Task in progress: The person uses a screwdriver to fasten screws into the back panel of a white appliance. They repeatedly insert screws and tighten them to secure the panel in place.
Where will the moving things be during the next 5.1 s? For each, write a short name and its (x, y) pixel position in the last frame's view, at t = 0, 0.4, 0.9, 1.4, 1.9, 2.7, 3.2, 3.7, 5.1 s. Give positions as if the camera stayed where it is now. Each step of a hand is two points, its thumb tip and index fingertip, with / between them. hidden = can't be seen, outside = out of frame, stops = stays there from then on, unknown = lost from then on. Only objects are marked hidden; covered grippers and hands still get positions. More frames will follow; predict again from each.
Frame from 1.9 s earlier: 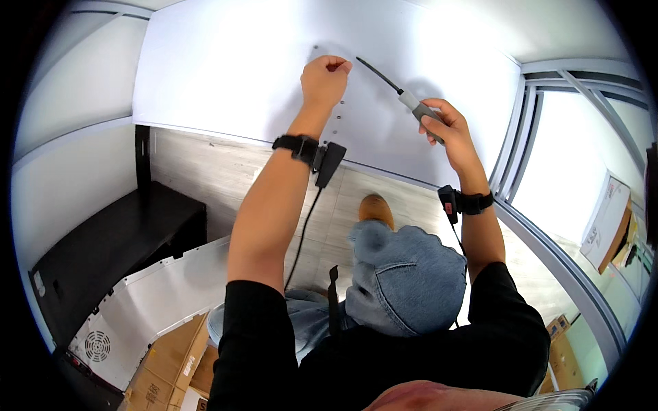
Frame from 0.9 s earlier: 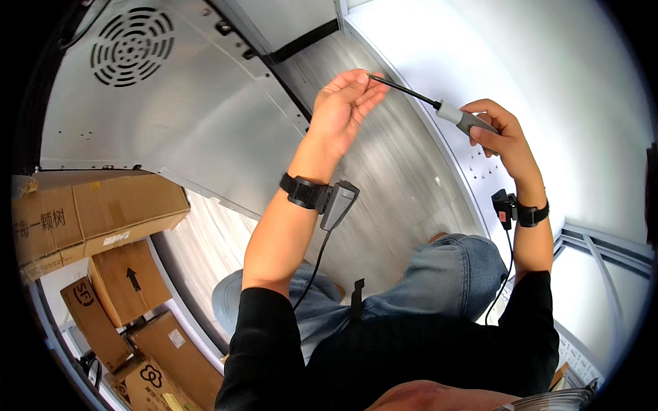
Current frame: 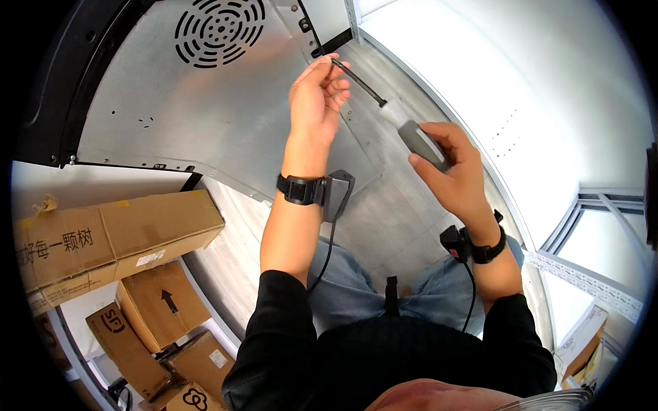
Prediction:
gray and white screwdriver: (395, 114) (363, 97) (364, 97) (363, 99) (368, 97) (379, 96) (382, 96) (388, 96) (410, 94)
small metal screw: (333, 61) (315, 43) (319, 39) (319, 38) (322, 37) (332, 40) (335, 38) (339, 37) (360, 36)
left hand: (325, 61)/(334, 58) (316, 48)/(323, 47) (322, 45)/(327, 42) (321, 47)/(325, 41) (327, 48)/(334, 42) (345, 50)/(360, 53) (350, 49)/(364, 58) (365, 50)/(370, 63) (384, 51)/(388, 60)
right hand: (414, 157)/(421, 130) (380, 139)/(391, 115) (379, 142)/(392, 118) (376, 145)/(390, 122) (382, 141)/(396, 118) (402, 132)/(418, 112) (395, 143)/(418, 116) (398, 143)/(424, 115) (420, 139)/(438, 121)

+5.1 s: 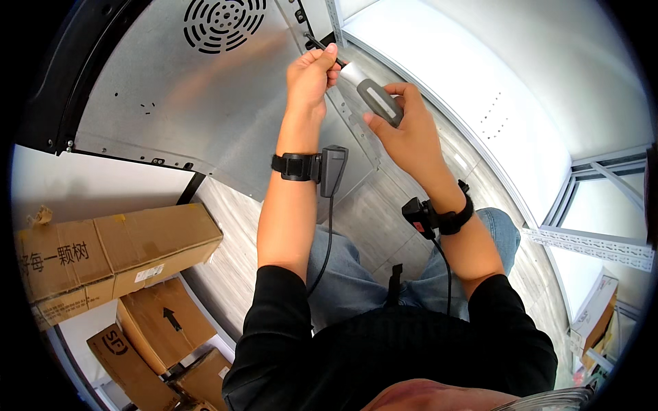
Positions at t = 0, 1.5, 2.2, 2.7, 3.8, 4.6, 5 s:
gray and white screwdriver: (354, 74) (534, 104) (535, 130) (523, 114) (410, 164) (221, 223) (193, 213)
small metal screw: hidden hidden hidden (479, 71) (290, 143) (187, 149) (168, 125)
left hand: (332, 47)/(337, 55) (489, 91)/(484, 93) (498, 94)/(493, 91) (480, 73)/(482, 76) (285, 142)/(286, 142) (181, 151)/(193, 142) (165, 133)/(180, 120)
right hand: (367, 107)/(385, 95) (545, 120)/(540, 117) (540, 141)/(535, 140) (533, 125)/(527, 121) (450, 189)/(442, 163) (242, 277)/(252, 237) (210, 265)/(222, 230)

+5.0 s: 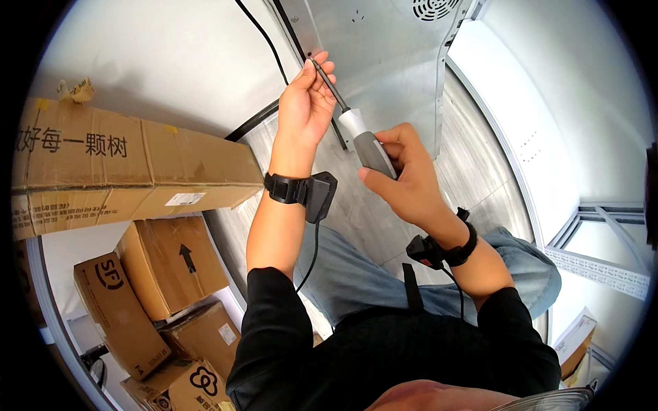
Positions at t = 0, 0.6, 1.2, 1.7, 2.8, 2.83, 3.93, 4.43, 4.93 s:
gray and white screwdriver: (354, 123) (349, 115) (348, 117) (354, 112) (356, 110) (357, 109) (353, 112) (436, 126) (548, 136)
left hand: (306, 61)/(323, 55) (304, 58)/(320, 55) (318, 64)/(331, 58) (319, 64)/(339, 65) (325, 60)/(338, 70) (326, 58)/(340, 68) (310, 54)/(337, 52) (379, 74)/(398, 80) (513, 111)/(516, 122)
right hand: (363, 173)/(379, 142) (358, 164)/(375, 135) (358, 163)/(364, 143) (377, 142)/(363, 150) (371, 146)/(363, 143) (375, 142)/(362, 144) (381, 144)/(364, 159) (460, 147)/(447, 144) (558, 149)/(554, 146)

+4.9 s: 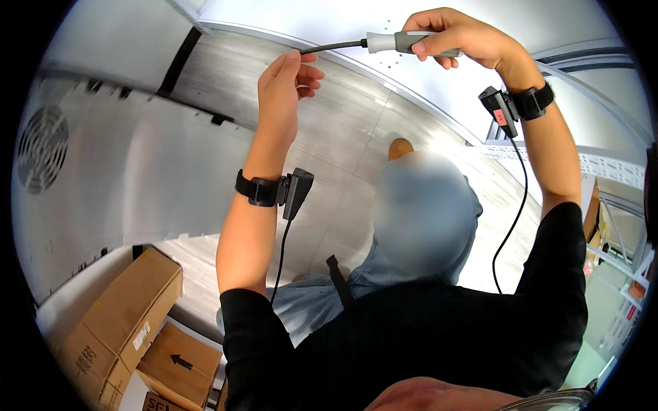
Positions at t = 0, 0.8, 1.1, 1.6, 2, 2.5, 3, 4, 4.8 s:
gray and white screwdriver: (381, 42) (433, 49) (433, 52) (382, 32) (380, 81) (381, 161) (305, 242) (261, 245) (249, 257)
small metal screw: hidden (380, 26) (368, 35) (336, 61) (285, 109) (284, 215) (195, 251) (175, 178) (167, 171)
left hand: (293, 56)/(314, 62) (380, 29)/(373, 26) (378, 27)/(375, 27) (314, 34)/(320, 34) (274, 117)/(281, 110) (272, 219)/(278, 213) (191, 257)/(195, 252) (174, 184)/(183, 178) (171, 182)/(173, 170)
right hand: (413, 54)/(408, 48) (445, 59)/(438, 55) (445, 61)/(438, 57) (404, 45)/(395, 36) (410, 84)/(389, 72) (420, 154)/(395, 142) (361, 243)/(335, 224) (290, 273)/(289, 238) (277, 285)/(277, 253)

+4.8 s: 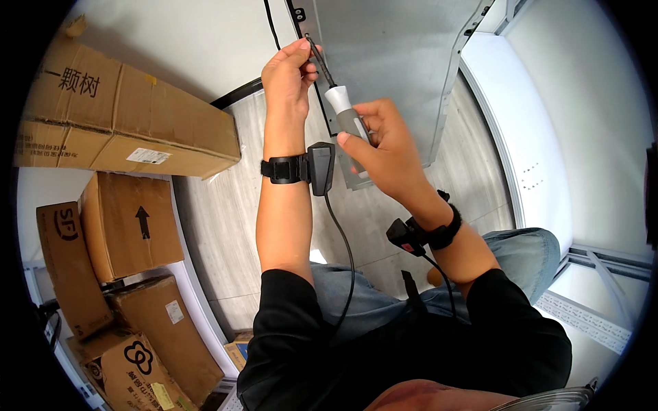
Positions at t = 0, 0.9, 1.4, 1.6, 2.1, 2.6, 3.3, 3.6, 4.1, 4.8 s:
gray and white screwdriver: (338, 100) (330, 99) (325, 97) (329, 96) (328, 97) (327, 96) (332, 93) (327, 93) (354, 99) (565, 173)
left hand: (305, 43)/(308, 42) (315, 49)/(325, 54) (314, 50)/(321, 59) (318, 52)/(328, 59) (315, 55)/(327, 62) (316, 56)/(325, 64) (321, 49)/(326, 57) (308, 49)/(321, 41) (323, 55)/(332, 50) (496, 144)/(495, 144)
right hand: (343, 137)/(356, 116) (336, 135)/(348, 116) (324, 147)/(333, 130) (328, 140)/(338, 123) (335, 132)/(345, 124) (338, 130)/(342, 127) (341, 126)/(339, 122) (343, 128)/(333, 138) (384, 132)/(362, 129) (574, 184)/(569, 177)

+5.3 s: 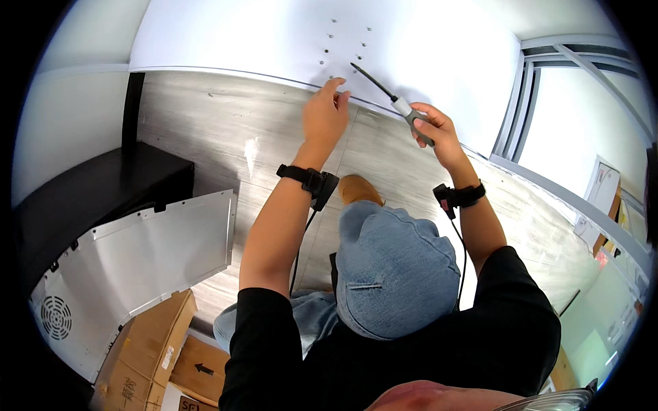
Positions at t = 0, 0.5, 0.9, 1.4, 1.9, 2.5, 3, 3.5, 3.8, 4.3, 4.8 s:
gray and white screwdriver: (403, 107) (408, 109) (369, 113) (263, 174) (243, 202) (238, 210) (251, 196) (248, 187) (219, 181) (225, 194) (236, 199)
small metal screw: (331, 77) (341, 83) (285, 106) (217, 202) (219, 234) (223, 239) (225, 225) (235, 205) (217, 193) (207, 186) (207, 185)
left hand: (347, 95)/(341, 82) (347, 87)/(341, 80) (285, 108)/(291, 106) (216, 206)/(218, 201) (219, 236)/(218, 231) (224, 240)/(223, 235) (224, 227)/(225, 222) (231, 207)/(233, 201) (214, 195)/(216, 190) (205, 188)/(205, 182) (204, 184)/(207, 182)
right hand: (416, 119)/(408, 107) (419, 124)/(413, 110) (384, 125)/(376, 111) (278, 174)/(268, 166) (247, 196)/(244, 193) (244, 204)/(238, 200) (258, 193)/(256, 186) (256, 185)/(259, 179) (225, 180)/(232, 171) (232, 199)/(238, 195) (243, 209)/(246, 201)

